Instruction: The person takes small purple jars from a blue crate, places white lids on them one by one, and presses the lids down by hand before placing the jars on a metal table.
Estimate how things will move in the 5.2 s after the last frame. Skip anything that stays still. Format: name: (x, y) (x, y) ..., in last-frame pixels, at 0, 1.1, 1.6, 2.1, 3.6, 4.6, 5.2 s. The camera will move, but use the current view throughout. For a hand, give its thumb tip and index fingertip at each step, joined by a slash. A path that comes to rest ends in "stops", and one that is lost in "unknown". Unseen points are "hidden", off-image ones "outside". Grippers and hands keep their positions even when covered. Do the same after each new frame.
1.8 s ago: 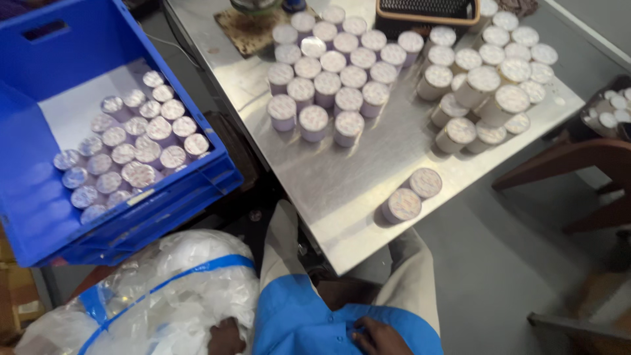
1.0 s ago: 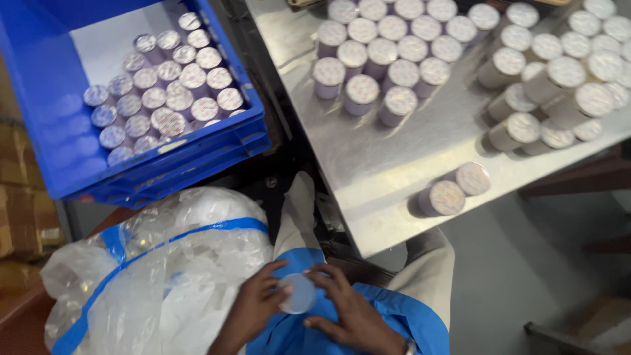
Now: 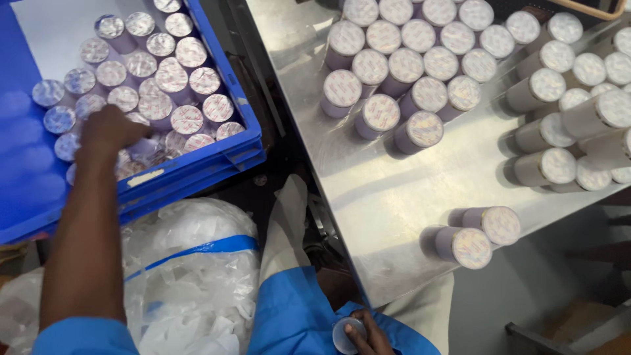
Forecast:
purple jar with foil seal: (141, 138) (401, 282) (395, 277) (394, 270) (394, 295) outside outside
translucent white lid: (348, 335) (409, 285) (402, 279) (400, 273) (399, 298) outside outside
left hand: (151, 135)/(117, 125) (377, 271)/(378, 250) (392, 262)/(389, 243) (392, 254)/(397, 241) (379, 274)/(384, 262) outside outside/(407, 346)
right hand: (349, 326)/(351, 319) (418, 285)/(419, 262) (417, 268)/(414, 246) (410, 257)/(402, 247) (400, 285)/(401, 265) (459, 348)/(408, 351) (425, 335)/outside

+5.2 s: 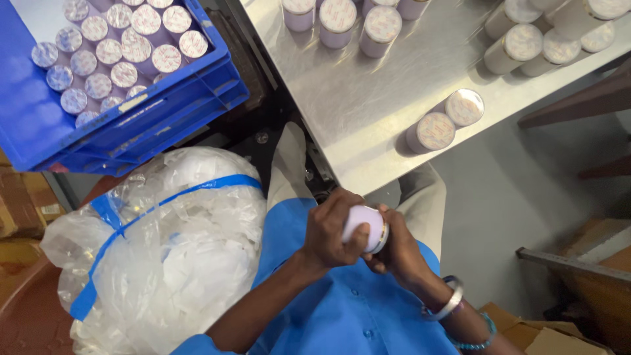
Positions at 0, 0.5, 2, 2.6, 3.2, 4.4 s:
purple jar with foil seal: (363, 228) (351, 208) (308, 80) (306, 40) stops
translucent white lid: (381, 231) (368, 207) (308, 71) (305, 32) stops
left hand: (367, 225)/(360, 204) (349, 198)/(347, 194) (327, 101)/(289, 72) (227, 271)/(218, 258) (232, 253)/(228, 255) (230, 259)/(218, 248)
right hand: (384, 207)/(360, 228) (372, 207)/(364, 191) (363, 227)/(366, 206) (349, 246)/(345, 235) (342, 279)/(338, 266) (338, 270)/(336, 257)

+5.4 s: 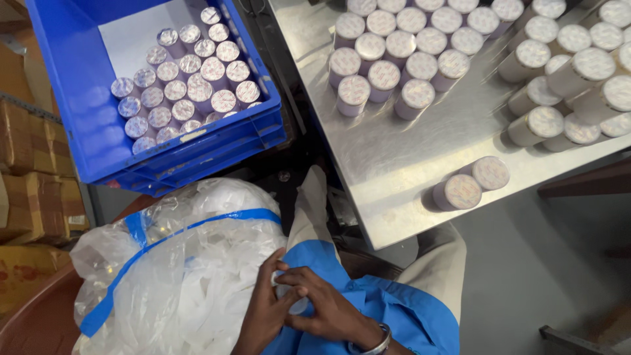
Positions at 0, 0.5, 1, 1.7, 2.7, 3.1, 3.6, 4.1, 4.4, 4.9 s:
purple jar with foil seal: (200, 92) (200, 92) (183, 72) (392, 208) (396, 201) (395, 200) (393, 203) (398, 207) (404, 234) (412, 257)
translucent white lid: (289, 293) (357, 292) (367, 302) (403, 253) (393, 200) (392, 197) (392, 195) (399, 198) (424, 231) (435, 258)
left hand: (302, 292)/(277, 252) (182, 89)/(164, 71) (186, 99)/(163, 72) (385, 230)/(383, 182) (389, 188)/(395, 183) (392, 196)/(392, 179) (399, 215)/(389, 184) (401, 230)/(394, 188) (411, 264)/(410, 217) (426, 263)/(415, 234)
right hand: (286, 322)/(277, 278) (346, 303)/(350, 279) (357, 313)/(366, 286) (418, 254)/(425, 237) (411, 188)/(404, 184) (411, 192)/(408, 185) (401, 209)/(402, 185) (398, 225)/(416, 186) (415, 255)/(435, 211) (440, 280)/(437, 237)

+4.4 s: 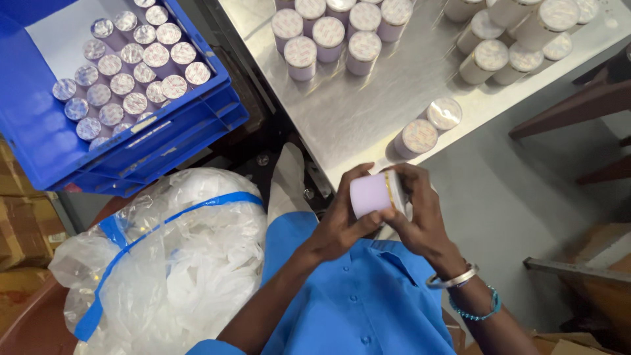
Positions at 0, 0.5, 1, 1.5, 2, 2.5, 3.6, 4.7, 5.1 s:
purple jar with foil seal: (373, 195) (383, 216) (365, 216) (340, 190) (339, 68) stops
translucent white lid: (395, 192) (408, 215) (383, 219) (351, 180) (339, 62) stops
purple jar with foil seal: (174, 88) (174, 88) (174, 88) (174, 88) (174, 88) (190, 101) (354, 149) stops
left hand: (377, 219)/(371, 174) (383, 210)/(373, 186) (361, 199)/(369, 203) (327, 192)/(322, 177) (156, 107)/(148, 105) (203, 109)/(187, 91) (333, 177)/(320, 155) (251, 274)/(238, 262) (241, 264)/(246, 242)
right hand: (379, 209)/(395, 166) (406, 229)/(401, 190) (374, 237)/(384, 199) (342, 177)/(362, 166) (344, 191)/(350, 175) (350, 215)/(351, 201) (376, 257)/(377, 249) (348, 267)/(350, 257) (346, 264)/(348, 256)

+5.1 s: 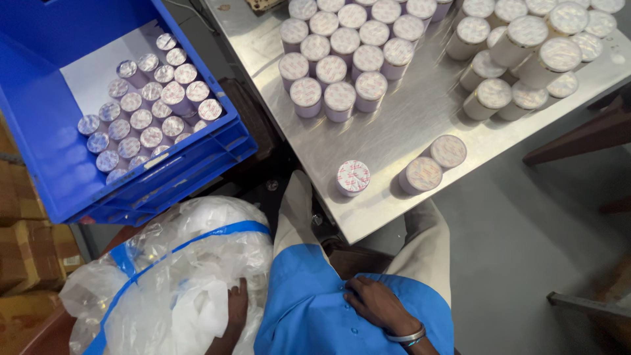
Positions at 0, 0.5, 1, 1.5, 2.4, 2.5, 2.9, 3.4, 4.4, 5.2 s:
purple jar with foil seal: (352, 178) (352, 178) (352, 178) (355, 186) (354, 190) (353, 189) (354, 193) (352, 180) (367, 243) (356, 246)
translucent white lid: hidden hidden (314, 236) (357, 182) (355, 187) (354, 187) (356, 191) (353, 174) hidden (376, 247)
left hand: (242, 292)/(247, 269) (239, 291)/(235, 271) (301, 245)/(302, 221) (344, 178)/(344, 166) (342, 172)/(349, 167) (342, 171)/(347, 166) (341, 172)/(347, 166) (340, 168)/(346, 166) (364, 247)/(354, 226) (363, 252)/(352, 233)
right hand: (346, 297)/(348, 288) (346, 298)/(348, 289) (340, 248)/(338, 227) (362, 181)/(369, 175) (360, 171)/(360, 163) (356, 168)/(357, 169) (350, 165)/(350, 165) (350, 161)/(354, 162) (393, 236)/(374, 230) (374, 228)/(356, 259)

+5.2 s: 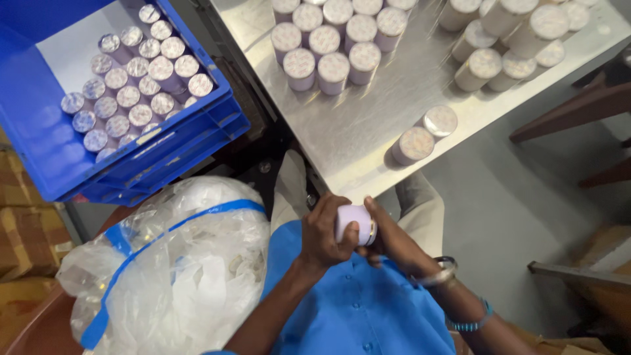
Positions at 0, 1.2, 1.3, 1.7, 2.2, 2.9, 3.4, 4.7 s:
purple jar with foil seal: (352, 225) (360, 197) (361, 176) (355, 101) stops
translucent white lid: (371, 226) (366, 193) (367, 172) (357, 96) stops
translucent white lid: hidden hidden hidden hidden hidden (262, 254) (328, 230) (326, 271)
purple jar with foil seal: (163, 70) (163, 70) (163, 70) (163, 70) (163, 70) (163, 70) (163, 70) (247, 158)
left hand: (360, 224)/(349, 207) (232, 278)/(230, 279) (225, 299)/(226, 293) (254, 285)/(257, 273) (242, 282)/(233, 274) (257, 247)/(248, 237) (139, 96)/(126, 86) (255, 181)/(238, 165)
right hand: (370, 203)/(353, 234) (356, 205)/(360, 171) (356, 182)/(361, 147) (361, 205)/(365, 183) (367, 217)/(370, 202) (314, 254)/(306, 222) (332, 236)/(330, 212) (325, 288)/(329, 254)

